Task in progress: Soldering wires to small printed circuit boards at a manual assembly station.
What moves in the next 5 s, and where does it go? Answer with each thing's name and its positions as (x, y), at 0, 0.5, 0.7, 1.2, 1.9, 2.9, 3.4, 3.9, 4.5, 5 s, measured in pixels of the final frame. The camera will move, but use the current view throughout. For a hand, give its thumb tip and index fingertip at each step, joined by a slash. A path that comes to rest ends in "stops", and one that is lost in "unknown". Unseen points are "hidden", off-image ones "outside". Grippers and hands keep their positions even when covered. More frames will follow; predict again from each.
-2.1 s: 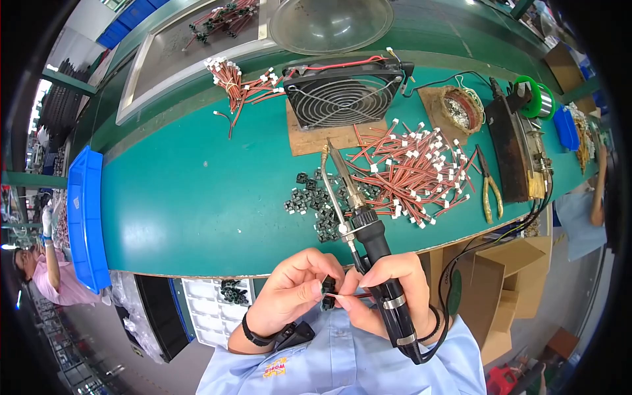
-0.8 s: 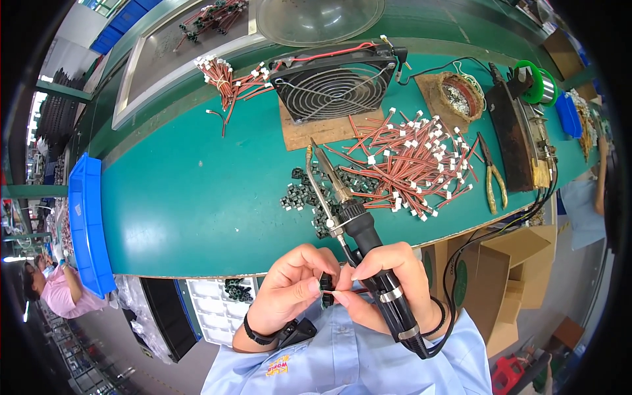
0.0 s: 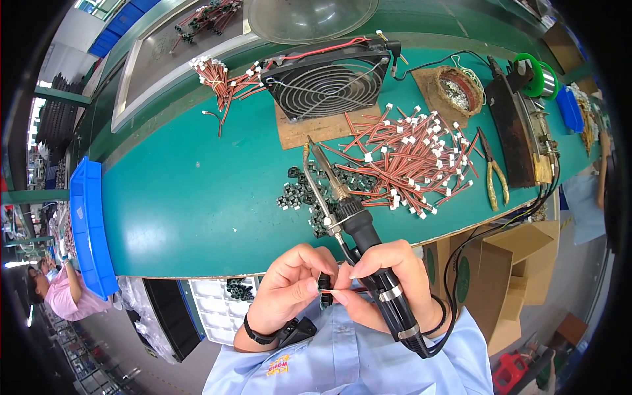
black soldering iron: (362, 233) (362, 234) (363, 234) (362, 234) (363, 233) (427, 207) (391, 274) (392, 275) (394, 273) (391, 277)
small green circuit board: (325, 289) (324, 289) (325, 288) (325, 289) (327, 290) (322, 246) (315, 221) stops
red wire with white connector: (352, 290) (352, 290) (352, 289) (352, 290) (355, 291) (355, 220) (338, 187) stops
left hand: (313, 283)/(324, 272) (315, 283)/(324, 272) (313, 282)/(324, 272) (314, 283)/(323, 272) (316, 284)/(327, 273) (312, 242)/(310, 240) (307, 217)/(303, 217) (310, 219)/(306, 219) stops
right hand: (336, 295)/(359, 268) (336, 293)/(358, 269) (336, 293)/(358, 269) (337, 295)/(357, 271) (341, 294)/(362, 270) (370, 286)/(410, 231) (383, 299)/(392, 276) (385, 300)/(389, 278) (386, 300)/(393, 277) (381, 300)/(387, 283)

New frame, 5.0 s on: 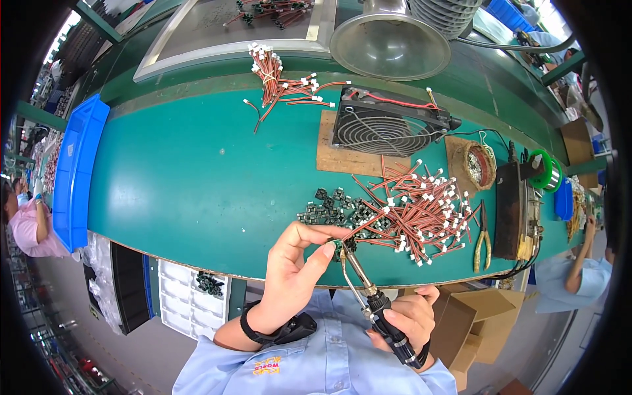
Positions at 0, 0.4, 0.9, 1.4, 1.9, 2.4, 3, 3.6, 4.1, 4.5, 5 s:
black soldering iron: (382, 309) (383, 312) (449, 292) (394, 241) (413, 242) (400, 222) (464, 249) (416, 254) (394, 254) (389, 256) (388, 257)
small green circuit board: (335, 248) (334, 252) (332, 262) (289, 262) (298, 262) (294, 261) (312, 264) (338, 278) (333, 277) stops
red wire with white connector: (366, 223) (366, 225) (374, 251) (320, 241) (327, 241) (323, 236) (347, 247) (371, 272) (354, 272) (350, 277) (348, 278)
red wire with white connector: hidden hidden hidden hidden hidden hidden (414, 246) (375, 295) (363, 300) stops
left hand: (332, 248)/(327, 242) (331, 250)/(325, 246) (321, 251)/(321, 254) (277, 258)/(276, 256) (287, 260)/(287, 257) (283, 257)/(285, 254) (308, 270)/(305, 249) (333, 278)/(338, 260) (325, 273)/(336, 263) (329, 277)/(335, 265) (326, 280)/(332, 267)
right hand: (366, 328)/(381, 313) (368, 333)/(382, 317) (422, 308)/(450, 300) (374, 255)/(377, 251) (384, 254)/(389, 248) (371, 238)/(382, 234) (399, 248)/(430, 257) (358, 295)/(405, 279) (343, 302)/(387, 281) (342, 303)/(383, 284) (346, 305)/(378, 285)

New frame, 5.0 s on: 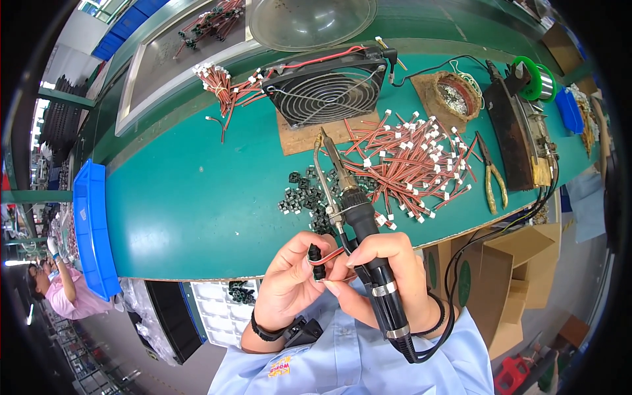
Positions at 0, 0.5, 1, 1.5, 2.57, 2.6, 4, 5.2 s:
black soldering iron: (362, 222) (360, 222) (358, 222) (360, 220) (378, 291) (378, 291) (377, 293) (391, 281)
small green circuit board: (317, 262) (316, 264) (316, 267) (318, 269) (290, 232) (290, 232) (294, 235) (278, 231)
red wire with white connector: (334, 255) (333, 256) (333, 260) (336, 259) (292, 204) (291, 204) (290, 206) (275, 204)
red wire with white connector: (346, 279) (346, 279) (346, 279) (348, 278) (321, 207) (321, 207) (323, 207) (308, 192)
left hand: (307, 262)/(317, 247) (303, 263)/(322, 246) (303, 262)/(315, 252) (303, 268)/(319, 260) (285, 233)/(281, 230) (286, 234)/(282, 231) (293, 240)/(284, 237) (274, 234)/(273, 234)

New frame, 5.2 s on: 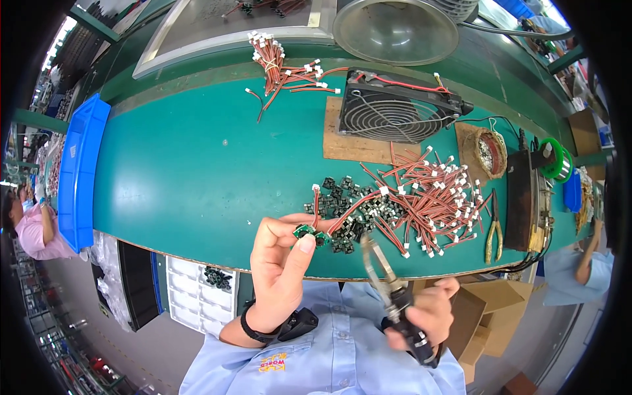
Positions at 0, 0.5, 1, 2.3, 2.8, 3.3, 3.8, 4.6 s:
black soldering iron: (401, 304) (384, 310) hidden (465, 297) (393, 318) (392, 318) (397, 316) (416, 227)
small green circuit board: (312, 235) (315, 239) (317, 242) (326, 242) (328, 246) (330, 247) (330, 247) (224, 213)
red wire with white connector: (316, 207) (317, 207) (316, 208) (342, 224) (342, 224) (342, 223) (341, 222) (243, 194)
red wire with white connector: (354, 205) (354, 208) (354, 208) (371, 240) (373, 241) (374, 240) (373, 240) (255, 205)
left hand: (307, 238)/(304, 237) (313, 244)/(308, 239) (315, 246)/(307, 242) (317, 240)/(317, 236) (323, 244)/(321, 238) (326, 245)/(322, 240) (325, 246)/(321, 239) (221, 212)/(219, 209)
right hand: (389, 325)/(415, 304) (367, 330)/(379, 318) unknown

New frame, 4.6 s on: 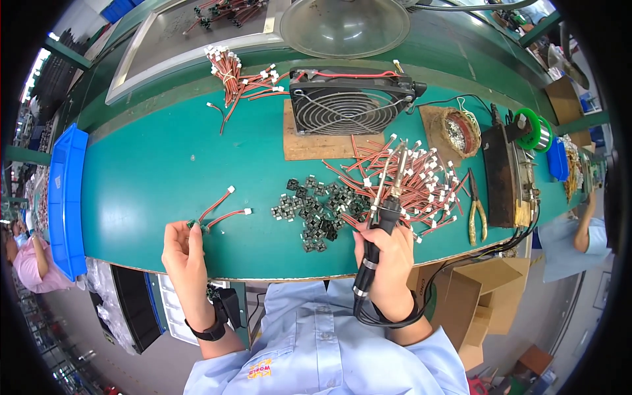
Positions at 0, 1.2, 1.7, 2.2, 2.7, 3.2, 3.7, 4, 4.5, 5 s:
black soldering iron: (387, 217) (410, 223) (384, 235) (374, 245) (371, 244) (370, 244) (371, 243) (371, 244) (370, 242) (382, 232)
red wire with white connector: (214, 205) (202, 193) stops
red wire with white connector: (226, 215) (212, 199) stops
small green circuit board: hidden (320, 252) (332, 290) (323, 294) (323, 293) (324, 293) (325, 293) (324, 294) (324, 295) (325, 287)
red wire with white connector: (354, 222) (375, 252) (364, 292) (353, 300) (354, 299) (356, 300) (357, 300) (357, 299) (357, 299) (356, 282)
left hand: (196, 225)/(193, 223) (321, 265)/(318, 250) (317, 284)/(331, 277) (309, 283)/(330, 283) (311, 282)/(328, 280) (313, 284)/(330, 282) (313, 284)/(330, 282) (312, 284)/(330, 282) (313, 288)/(328, 282) (320, 285)/(323, 278)
right hand: (363, 238)/(368, 229) (366, 254)/(401, 239) (348, 296)/(383, 256) (332, 302)/(367, 276) (332, 300)/(364, 270) (335, 301)/(366, 271) (335, 301)/(365, 270) (335, 301)/(365, 270) (335, 300)/(366, 269) (341, 285)/(365, 262)

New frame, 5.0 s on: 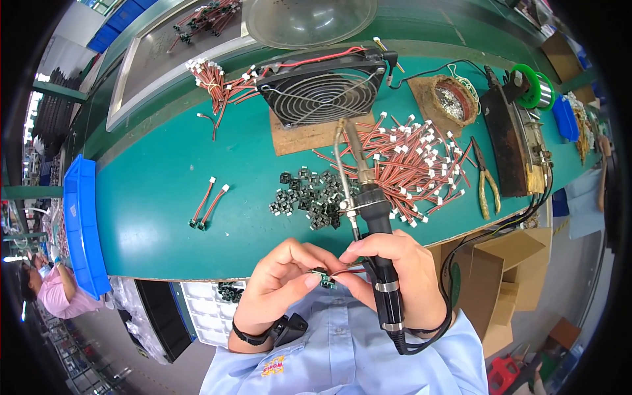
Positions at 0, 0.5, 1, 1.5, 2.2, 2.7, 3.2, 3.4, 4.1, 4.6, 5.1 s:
black soldering iron: (375, 216) (378, 276) (367, 286) (371, 287) (369, 289) (369, 292) (404, 288) (437, 248) (393, 192) (416, 208) (396, 211)
small green circuit board: (324, 278) (295, 238) (294, 232) (297, 232) (294, 236) (293, 239) (287, 241) (287, 245) (272, 247) (295, 246) (315, 251)
red wire with white connector: (354, 271) (314, 213) (315, 201) (318, 204) (315, 205) (315, 203) (314, 212) (319, 219) (291, 217) (314, 213) (347, 239)
red wire with white connector: hidden hidden hidden hidden hidden hidden hidden hidden (357, 205) (381, 241) (367, 264)
left hand: (318, 277)/(321, 269) (289, 236)/(284, 233) (290, 233)/(283, 229) (295, 234)/(287, 231) (293, 238)/(284, 234) (293, 241)/(282, 238) (279, 240)/(274, 238) (275, 240)/(277, 240) (261, 246)/(260, 241) (288, 251)/(283, 239) (308, 252)/(307, 237)
right hand: (341, 275)/(357, 249) (359, 317)/(380, 282) (359, 310)/(364, 290) (364, 308)/(369, 289) (358, 311)/(363, 296) (357, 321)/(369, 294) (383, 313)/(406, 291) (402, 276)/(435, 258) (365, 211)/(370, 202) (366, 242)/(403, 223) (347, 263)/(386, 236)

